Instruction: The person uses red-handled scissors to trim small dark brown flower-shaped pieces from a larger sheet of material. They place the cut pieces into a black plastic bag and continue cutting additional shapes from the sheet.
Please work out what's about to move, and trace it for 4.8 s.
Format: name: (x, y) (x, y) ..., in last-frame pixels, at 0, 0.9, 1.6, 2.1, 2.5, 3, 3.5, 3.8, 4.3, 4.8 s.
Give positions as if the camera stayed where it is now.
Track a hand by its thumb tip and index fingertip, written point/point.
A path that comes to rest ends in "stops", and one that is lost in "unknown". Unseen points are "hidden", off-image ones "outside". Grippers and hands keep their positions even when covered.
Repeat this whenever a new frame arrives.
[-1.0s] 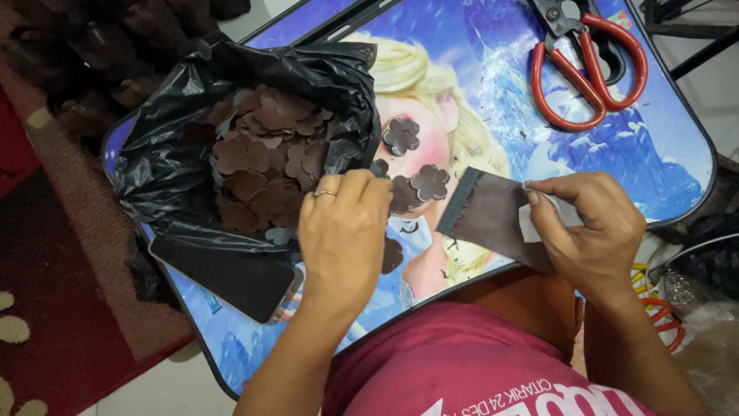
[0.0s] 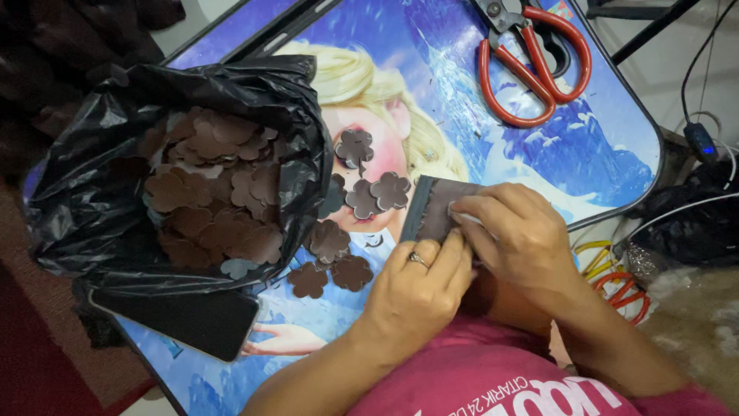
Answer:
dark brown rectangular sheet: (448, 214) (453, 223) (464, 230) (457, 231) (459, 243) (459, 241) (459, 246) (459, 246) (459, 236) (446, 228)
brown flower-shaped cutout: hidden (457, 227) (457, 228) (455, 232) (454, 242) (456, 240) (453, 245) (454, 246) (455, 234) (450, 228)
small white cloth: (457, 213) (472, 222) (476, 245) (493, 240) (661, 224) (624, 227) (652, 249) (678, 246) (593, 242) (471, 235)
left hand: (466, 269)/(462, 237) (462, 272)/(460, 244) (453, 281)/(457, 251) (460, 286)/(455, 249) (460, 301)/(457, 260) (459, 297)/(459, 259) (459, 301)/(458, 262) (460, 301)/(458, 263) (455, 295)/(455, 253) (439, 285)/(448, 250)
right hand: (468, 220)/(466, 207) (478, 218)/(480, 209) (477, 248)/(481, 236) (496, 245)/(500, 231) (660, 219)/(665, 219) (609, 211)/(637, 201) (693, 231)/(694, 233) (710, 223)/(726, 231) (637, 209)/(646, 201) (485, 245)/(475, 228)

